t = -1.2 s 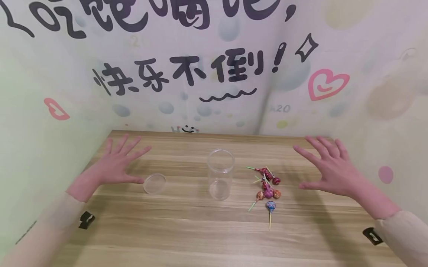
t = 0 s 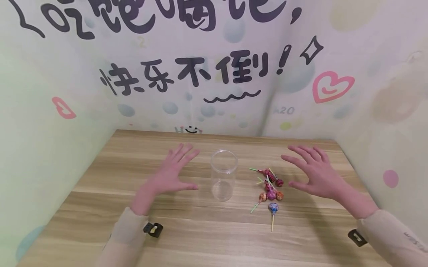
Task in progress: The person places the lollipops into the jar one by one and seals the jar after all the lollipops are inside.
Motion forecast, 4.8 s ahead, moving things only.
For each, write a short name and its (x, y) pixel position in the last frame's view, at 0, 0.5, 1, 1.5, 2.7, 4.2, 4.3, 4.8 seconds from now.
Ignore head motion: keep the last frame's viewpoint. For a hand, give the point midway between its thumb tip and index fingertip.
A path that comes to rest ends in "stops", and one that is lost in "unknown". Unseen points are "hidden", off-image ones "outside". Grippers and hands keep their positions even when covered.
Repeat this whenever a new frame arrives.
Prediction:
orange lollipop: (280, 196) (280, 196) (280, 196) (280, 196) (280, 193) (249, 138) (245, 137) (229, 144)
left hand: (198, 168) (213, 171) (221, 177) (224, 180) (222, 181) stops
right hand: (285, 170) (278, 176) (272, 180) (269, 183) (274, 182) (251, 127) (246, 124) (229, 132)

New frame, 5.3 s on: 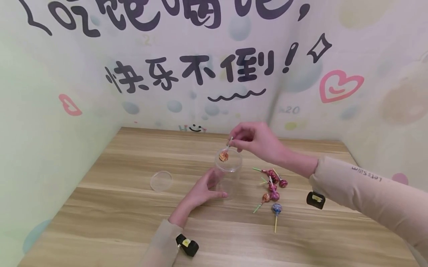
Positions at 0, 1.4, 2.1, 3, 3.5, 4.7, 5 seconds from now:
orange lollipop: (224, 156) (227, 180) stops
right hand: (229, 142) (233, 146) (240, 144) (257, 165) (264, 184) (281, 190) (283, 192)

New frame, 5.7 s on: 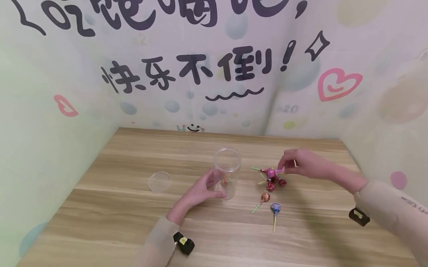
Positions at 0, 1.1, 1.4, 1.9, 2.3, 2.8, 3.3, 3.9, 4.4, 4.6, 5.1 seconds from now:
pink lollipop: (272, 173) (225, 157) (222, 160) (221, 163) (221, 164) (225, 192) stops
right hand: (279, 172) (235, 154) (231, 157) (229, 160) (228, 160) (228, 155) (232, 148) (248, 149) (266, 157) (272, 160) (278, 169)

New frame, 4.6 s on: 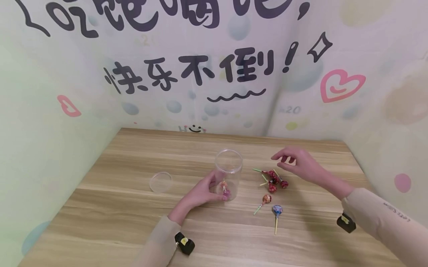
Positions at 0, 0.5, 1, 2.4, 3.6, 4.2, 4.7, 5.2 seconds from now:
dark red lollipop: (284, 184) (284, 184) (284, 184) (284, 188) (278, 156) (265, 147) (253, 142) (239, 149)
right hand: (274, 162) (280, 170) (277, 176) (286, 187) (282, 159) (269, 149) (258, 143) (245, 149)

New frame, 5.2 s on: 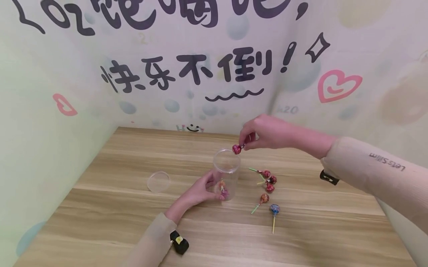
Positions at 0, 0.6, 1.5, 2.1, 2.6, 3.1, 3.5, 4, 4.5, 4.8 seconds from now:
dark red lollipop: (237, 148) (225, 159) (221, 163) (217, 188) stops
right hand: (243, 149) (231, 159) (227, 162) (229, 155) (235, 149) (243, 148) (248, 148) (256, 160) (267, 182) (269, 194)

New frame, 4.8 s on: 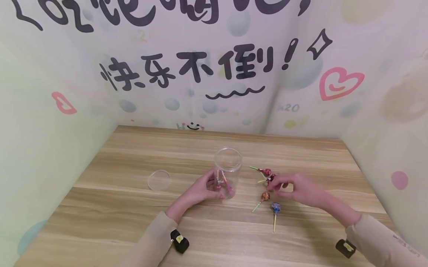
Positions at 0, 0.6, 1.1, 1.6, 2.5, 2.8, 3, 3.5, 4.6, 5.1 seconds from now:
blue lollipop: (276, 208) (276, 209) (278, 211) (281, 208) (267, 169) (256, 152) (249, 147) (230, 154) (223, 162) (220, 180)
right hand: (270, 193) (270, 210) (273, 212) (276, 212) (265, 171) (256, 156) (249, 150) (230, 154) (222, 161) (222, 158)

